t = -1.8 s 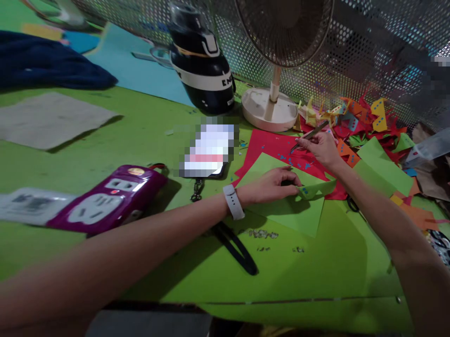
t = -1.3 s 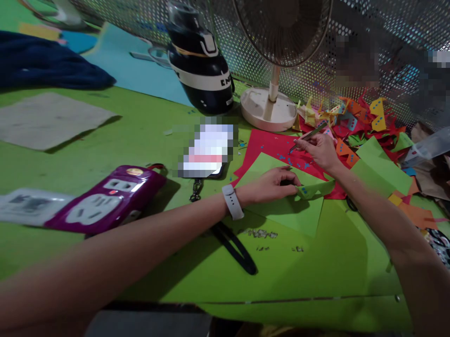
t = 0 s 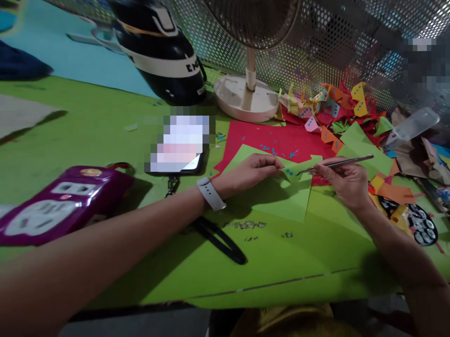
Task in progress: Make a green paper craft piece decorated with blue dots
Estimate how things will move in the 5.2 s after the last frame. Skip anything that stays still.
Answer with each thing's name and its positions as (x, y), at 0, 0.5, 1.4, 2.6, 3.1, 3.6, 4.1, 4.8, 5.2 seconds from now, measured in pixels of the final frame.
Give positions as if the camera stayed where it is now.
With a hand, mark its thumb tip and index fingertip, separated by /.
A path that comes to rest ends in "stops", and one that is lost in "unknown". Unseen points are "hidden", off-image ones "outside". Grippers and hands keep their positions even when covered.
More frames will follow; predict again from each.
folded green paper piece with blue dots: (299, 169) (299, 169) (299, 170) (300, 164) (300, 164) (300, 163) (300, 163) (300, 155) (302, 158)
metal tweezers: (335, 164) (334, 168) (306, 202) (335, 163) (334, 163) (334, 164) (336, 165) (350, 159) (340, 160)
left hand: (285, 171)/(283, 175) (285, 171)/(282, 174) (283, 173)/(283, 175) (284, 168)/(284, 170) (286, 170)/(285, 172) (285, 170)/(284, 172) (285, 169)/(284, 172) (281, 163)/(279, 164) (283, 168)/(281, 167)
right hand: (315, 168)/(316, 168) (312, 172)/(311, 173) (284, 212)/(283, 210) (319, 161)/(320, 164) (316, 161)/(317, 164) (316, 163)/(317, 165) (317, 165)/(319, 166) (337, 155)/(339, 155) (332, 155)/(331, 156)

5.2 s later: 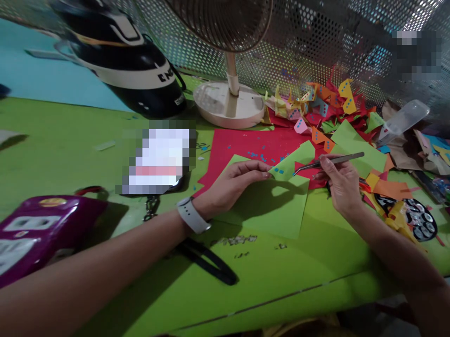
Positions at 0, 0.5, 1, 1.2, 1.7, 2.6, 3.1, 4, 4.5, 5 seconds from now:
folded green paper piece with blue dots: (291, 163) (292, 166) (292, 166) (292, 166) (289, 163) (287, 178) (288, 180) stops
metal tweezers: (330, 162) (321, 165) (322, 165) (322, 165) (325, 163) (331, 193) (330, 191) (330, 190) (327, 191) (336, 184)
left hand: (271, 175)/(269, 174) (273, 178)/(271, 175) (274, 180)/(272, 177) (274, 181)/(272, 178) (271, 177)/(269, 174) (276, 184)/(268, 181) (277, 186)/(268, 183) (276, 187)/(268, 185) stops
right hand: (321, 158)/(321, 158) (315, 162)/(315, 162) (315, 161)/(314, 162) (315, 161)/(314, 162) (318, 160)/(318, 161) (306, 195)/(307, 188) (305, 194)/(305, 188) (306, 194)/(305, 188) (304, 195)/(304, 189) (313, 189)/(317, 180)

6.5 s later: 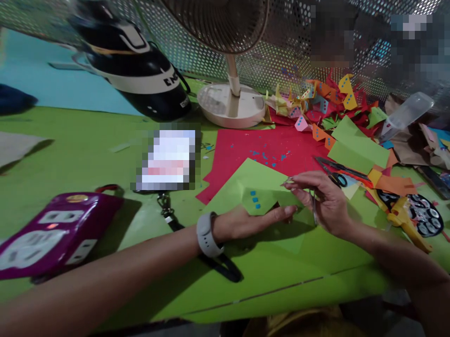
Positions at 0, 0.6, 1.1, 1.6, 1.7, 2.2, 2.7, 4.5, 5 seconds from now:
folded green paper piece with blue dots: (266, 199) (259, 174) (259, 172) (261, 170) (259, 169) (258, 166) (260, 166) (256, 169) (256, 170)
metal tweezers: (309, 194) (350, 172) (321, 205) (315, 203) stops
yellow hot glue gun: (400, 214) (400, 214) (400, 214) (400, 214) (400, 214) (399, 215) (388, 193) hidden (310, 172)
left hand: (295, 209)/(291, 222) (287, 181)/(283, 199) (285, 179)/(281, 197) (285, 176)/(285, 191) (284, 175)/(284, 189) (280, 172)/(286, 183) (280, 172)/(287, 185) (280, 176)/(287, 189) (279, 177)/(286, 190)
right hand: (297, 191)/(291, 182) (325, 178)/(309, 170) (322, 215)/(303, 215) (374, 216)/(359, 201) (396, 223)/(392, 204) (401, 229)/(403, 219) (368, 203)/(361, 202) unknown

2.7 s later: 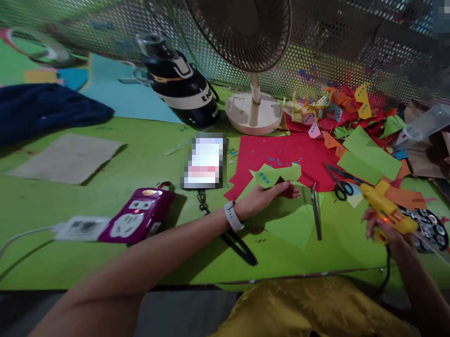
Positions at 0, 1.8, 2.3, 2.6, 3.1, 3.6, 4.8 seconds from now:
folded green paper piece with blue dots: (275, 174) (272, 177) (272, 178) (270, 179) (270, 177) (270, 176) (255, 163)
yellow hot glue gun: (387, 211) hidden (316, 187) (316, 186) (379, 203) (401, 228) (400, 218)
left hand: (291, 182)/(297, 191) (291, 185)/(296, 196) (291, 186)/(295, 197) (289, 188)/(295, 195) (291, 183)/(294, 194) (289, 182)/(292, 192) (273, 164)/(276, 176)

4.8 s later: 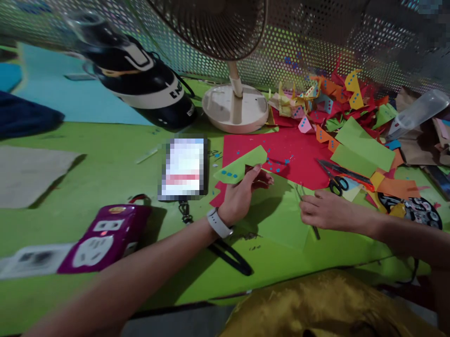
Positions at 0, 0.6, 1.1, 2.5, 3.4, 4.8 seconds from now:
metal tweezers: (308, 213) (309, 210) (311, 169) (282, 141) (297, 133) (298, 131)
right hand: (308, 215)/(306, 217) (313, 204)/(313, 206) (307, 171)/(309, 173) (269, 147)/(272, 154) (284, 138)/(286, 142) (287, 135)/(289, 141)

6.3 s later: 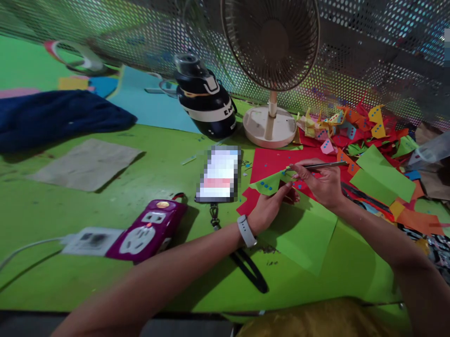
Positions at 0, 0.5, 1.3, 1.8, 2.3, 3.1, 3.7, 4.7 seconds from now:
folded green paper piece with blue dots: (273, 182) (276, 182) (278, 184) (279, 185) (279, 185) (281, 186) stops
metal tweezers: (316, 166) (319, 158) (320, 160) (320, 160) (320, 160) (317, 167) (307, 183) (317, 176)
left hand: (294, 182)/(296, 194) (294, 184)/(298, 200) (294, 188)/(300, 205) (294, 189)/(299, 204) (295, 189)/(300, 205) (298, 190)/(301, 206) (301, 194)/(303, 211) (301, 192)/(303, 210)
right hand: (292, 167)/(291, 171) (302, 155)/(301, 163) (304, 157)/(304, 165) (305, 158)/(306, 165) (305, 158)/(306, 165) (300, 164)/(293, 161) (292, 184)/(289, 186) (296, 171)/(293, 179)

